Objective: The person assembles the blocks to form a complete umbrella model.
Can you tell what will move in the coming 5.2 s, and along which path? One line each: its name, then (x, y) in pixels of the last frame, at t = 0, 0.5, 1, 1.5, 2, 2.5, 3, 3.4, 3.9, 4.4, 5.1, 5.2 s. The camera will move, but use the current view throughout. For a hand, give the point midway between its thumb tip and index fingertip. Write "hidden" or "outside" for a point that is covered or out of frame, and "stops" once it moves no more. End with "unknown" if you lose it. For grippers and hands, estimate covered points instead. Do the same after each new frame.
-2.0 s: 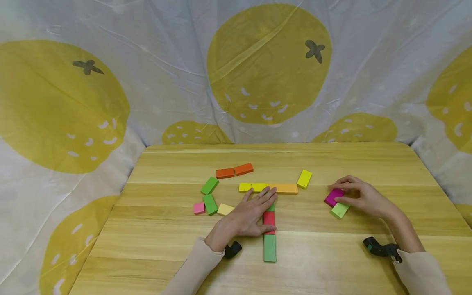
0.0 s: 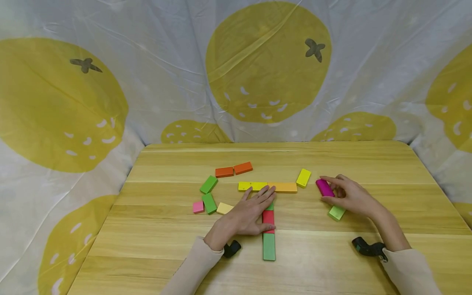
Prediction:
magenta block: (325, 188) (324, 188) (322, 184) (321, 184) (320, 168) (303, 159) (302, 161) (299, 161) stops
right hand: (318, 189) (317, 188) (319, 187) (319, 185) (317, 170) (300, 159) stops

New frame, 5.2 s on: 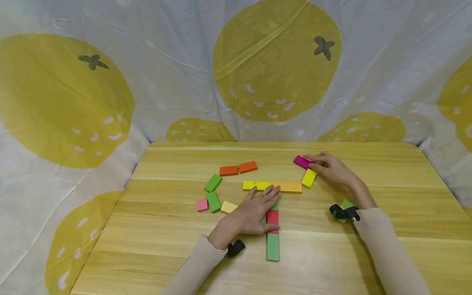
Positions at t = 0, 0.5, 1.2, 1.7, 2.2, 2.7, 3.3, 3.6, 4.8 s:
light green block: (345, 207) (345, 207) (341, 212) (336, 200) (330, 202) (323, 199) (324, 194) (321, 174) (284, 154)
right hand: (303, 161) (325, 175) (344, 210) (338, 205) (326, 203) (317, 200) (321, 195) (318, 176) (283, 154)

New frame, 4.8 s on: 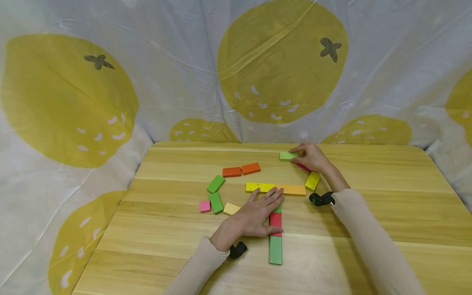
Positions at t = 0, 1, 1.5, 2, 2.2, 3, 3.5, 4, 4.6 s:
right hand: (286, 156) (289, 155) (290, 155) (299, 158) stops

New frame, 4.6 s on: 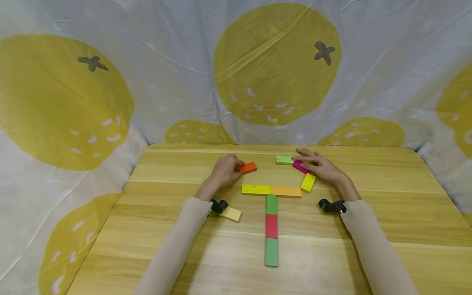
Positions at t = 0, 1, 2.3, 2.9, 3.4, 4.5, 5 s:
red-orange block: (248, 168) (267, 159) stops
red-orange block: (227, 174) (227, 174) (227, 174) (227, 174) (227, 174) (246, 165) (251, 164)
left hand: (239, 169) (258, 161) (259, 159) (259, 159) (237, 167) (242, 167) (246, 166)

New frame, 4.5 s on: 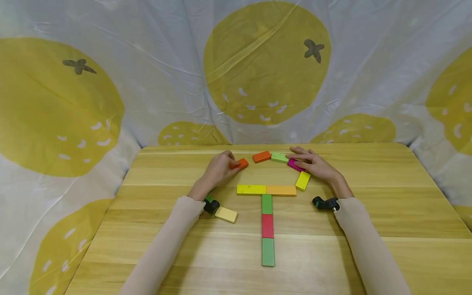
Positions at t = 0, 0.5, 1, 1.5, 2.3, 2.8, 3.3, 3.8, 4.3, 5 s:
green block: hidden hidden hidden hidden (208, 187) (208, 186) (200, 187) (209, 182) (226, 180) (234, 178)
left hand: (236, 168) (240, 166) (242, 167) (242, 167) (204, 181) (205, 181) (196, 188) (204, 183) (221, 181) (228, 179)

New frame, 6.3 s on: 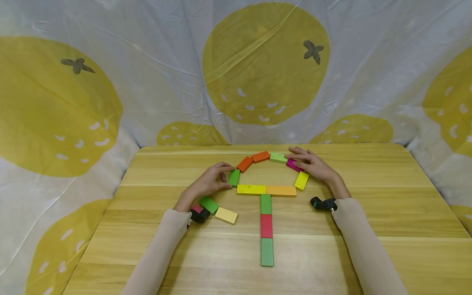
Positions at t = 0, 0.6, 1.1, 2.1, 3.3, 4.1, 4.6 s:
cream block: (226, 216) (226, 216) (226, 216) (226, 216) (227, 216) (242, 260) (248, 270)
left hand: (229, 178) (229, 178) (229, 178) (224, 180) (217, 217) (230, 258) (236, 268)

